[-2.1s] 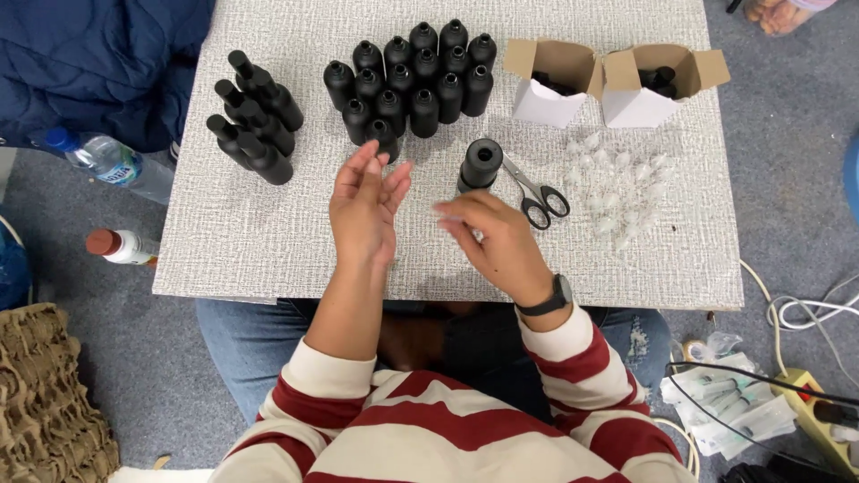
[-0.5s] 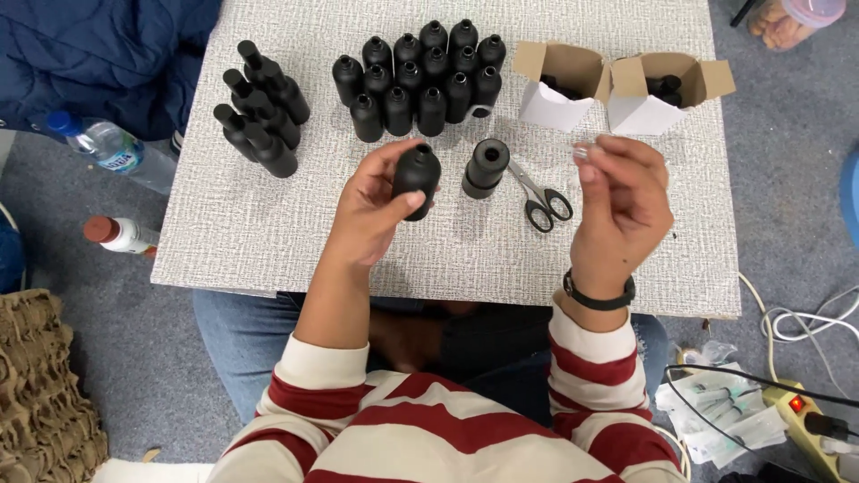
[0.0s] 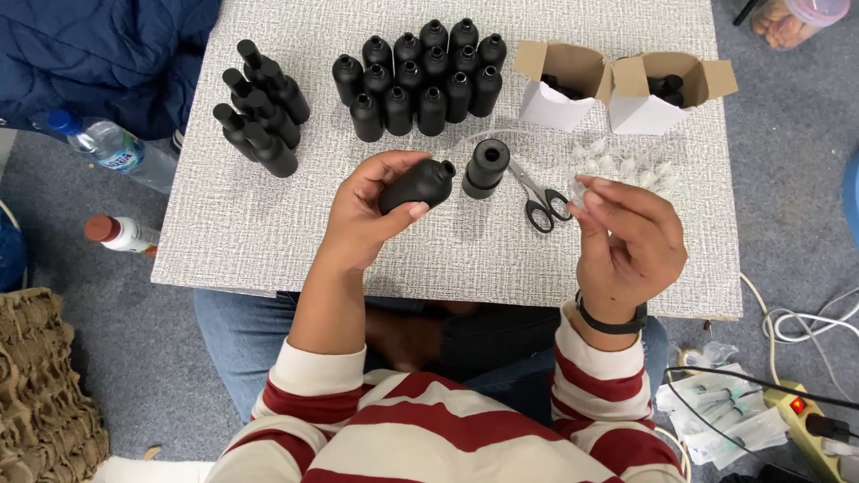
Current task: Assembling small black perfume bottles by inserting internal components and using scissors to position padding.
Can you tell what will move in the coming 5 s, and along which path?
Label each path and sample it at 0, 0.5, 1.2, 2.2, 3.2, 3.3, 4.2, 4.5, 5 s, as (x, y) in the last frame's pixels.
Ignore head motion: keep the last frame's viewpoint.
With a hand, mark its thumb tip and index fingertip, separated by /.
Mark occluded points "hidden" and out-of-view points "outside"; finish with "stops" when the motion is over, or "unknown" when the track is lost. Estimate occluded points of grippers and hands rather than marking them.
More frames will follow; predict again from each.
small black bottle: (416, 186) (411, 184) (424, 211) (431, 217) (432, 226) (431, 227) (426, 238) (422, 228) (415, 216)
clear spray pump with dip tube: (578, 192) (575, 196) (540, 205) (497, 202) (480, 218) (479, 218) (450, 231) (433, 225) (420, 207)
left hand: (428, 210)/(421, 157) (421, 202)/(418, 156) (434, 230)/(439, 189) (443, 231)/(449, 196) (439, 224)/(451, 208) (438, 223)/(450, 208) (432, 250)/(441, 215) (433, 251)/(438, 213) (433, 231)/(426, 194)
right hand: (571, 199)/(586, 200) (567, 204)/(583, 203) (549, 200)/(537, 193) (506, 201)/(503, 189) (479, 222)/(474, 208) (475, 224)/(475, 200) (453, 229)/(447, 223) (436, 226)/(430, 215) (425, 211)/(423, 207)

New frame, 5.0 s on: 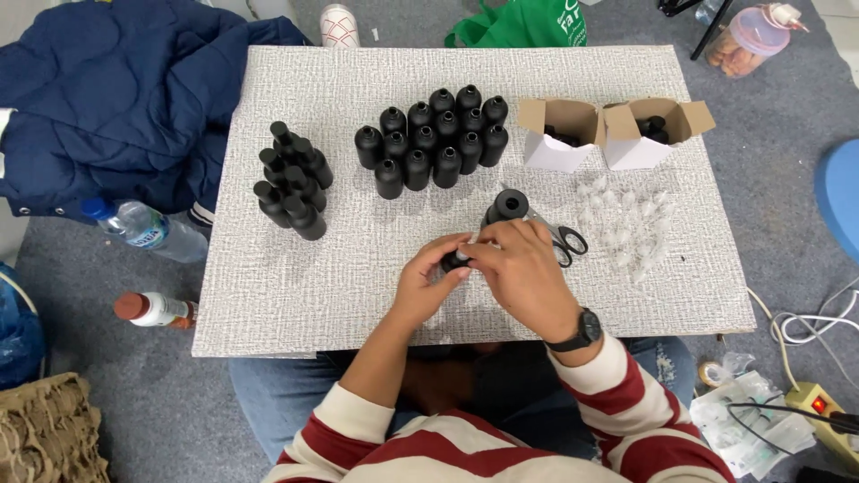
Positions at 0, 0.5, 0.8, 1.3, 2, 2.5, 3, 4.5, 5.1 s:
small black collar cap: hidden hidden hidden hidden hidden (560, 114) (564, 118) (537, 176) (543, 225)
left hand: (473, 273)/(463, 240) (469, 256)/(470, 245) (466, 257)/(466, 246) (464, 257)/(464, 248) (465, 257)/(463, 247) (465, 256)/(464, 246) (465, 256)/(464, 247) (462, 256)/(464, 245) (474, 271)/(467, 241)
right hand: (470, 259)/(468, 255) (554, 165)/(541, 150) (551, 128)/(549, 123) (550, 124)/(554, 125) (565, 126)/(551, 117) (567, 117)/(552, 104) (573, 121)/(559, 109) (546, 186)/(529, 141) (526, 248)/(549, 235)

